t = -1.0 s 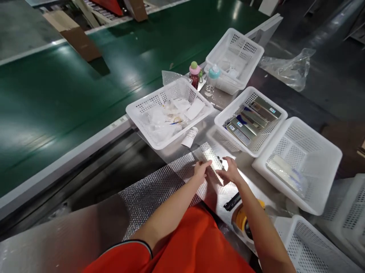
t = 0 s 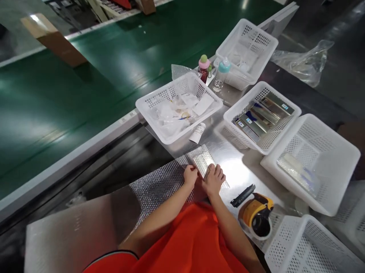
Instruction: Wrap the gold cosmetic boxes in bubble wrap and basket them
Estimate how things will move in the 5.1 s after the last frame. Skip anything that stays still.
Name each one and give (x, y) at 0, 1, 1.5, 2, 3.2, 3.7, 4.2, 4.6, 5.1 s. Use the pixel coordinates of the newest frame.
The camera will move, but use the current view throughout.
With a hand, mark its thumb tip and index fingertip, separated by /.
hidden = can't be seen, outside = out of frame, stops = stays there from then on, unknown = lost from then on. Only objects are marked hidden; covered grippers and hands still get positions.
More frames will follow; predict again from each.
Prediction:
gold cosmetic box: (208, 163) (220, 166) (206, 165) (211, 163) (205, 174) (215, 166) (224, 160) (231, 163) (233, 168)
roll of bubble wrap: (157, 190) (157, 195) (151, 195) (161, 189) (117, 214) (98, 225) (96, 234) (141, 208) (165, 196)
left hand: (202, 167)/(198, 167) (216, 163)/(216, 170) unknown
right hand: (203, 175)/(212, 165) (213, 180)/(214, 169) (205, 182)/(219, 167) (211, 178)/(223, 162) (197, 181)/(212, 167) unknown

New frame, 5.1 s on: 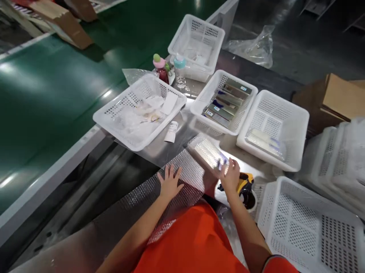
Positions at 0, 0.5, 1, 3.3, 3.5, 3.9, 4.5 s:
gold cosmetic box: (210, 154) (211, 156) (211, 156) (191, 152) (190, 153) (194, 155) (188, 164)
black utility knife: (222, 187) (232, 180) (189, 163) hidden hidden hidden hidden
yellow tape dispenser: (245, 190) (245, 190) (245, 190) (245, 190) (245, 190) (243, 190) (213, 181)
left hand: (181, 183)/(179, 168) (183, 175)/(185, 161) (182, 174)/(181, 158) (185, 148)/(185, 146) (184, 147)/(183, 146) (195, 159)/(195, 158) (190, 171)/(195, 169)
right hand: (222, 168)/(228, 159) (229, 182)/(235, 180) (191, 168)/(192, 168) (188, 166)/(193, 160) (193, 171)/(199, 162) (233, 190)/(242, 193) (217, 187)/(214, 191)

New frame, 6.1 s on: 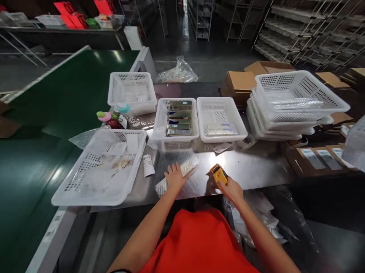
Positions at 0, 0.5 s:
gold cosmetic box: (179, 175) (201, 161)
yellow tape dispenser: (220, 177) (232, 164)
left hand: (186, 177)/(179, 167) (200, 155)/(198, 156)
right hand: (219, 181)/(223, 184) (208, 156)/(209, 153)

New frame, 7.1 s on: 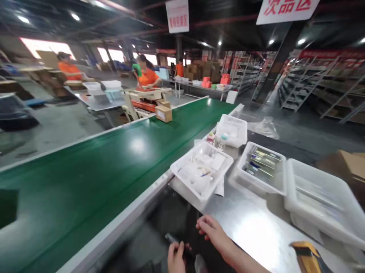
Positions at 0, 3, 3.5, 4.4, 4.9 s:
roll of bubble wrap: hidden outside outside outside (220, 271)
black utility knife: (173, 240) hidden hidden hidden (231, 173)
right hand: (198, 222)/(199, 226) (246, 247)/(242, 241) outside (294, 205)/(253, 207) (267, 211)/(267, 216)

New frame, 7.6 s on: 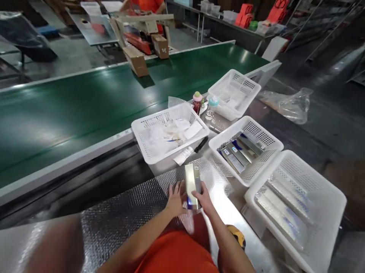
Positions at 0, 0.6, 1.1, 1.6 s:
gold cosmetic box: (193, 186) (200, 187) (193, 181) (188, 185)
left hand: (189, 209)/(189, 186) (172, 201)/(173, 184) stops
right hand: (193, 192)/(194, 183) (200, 195)/(203, 187) (193, 191)/(199, 183) (190, 195)/(196, 186)

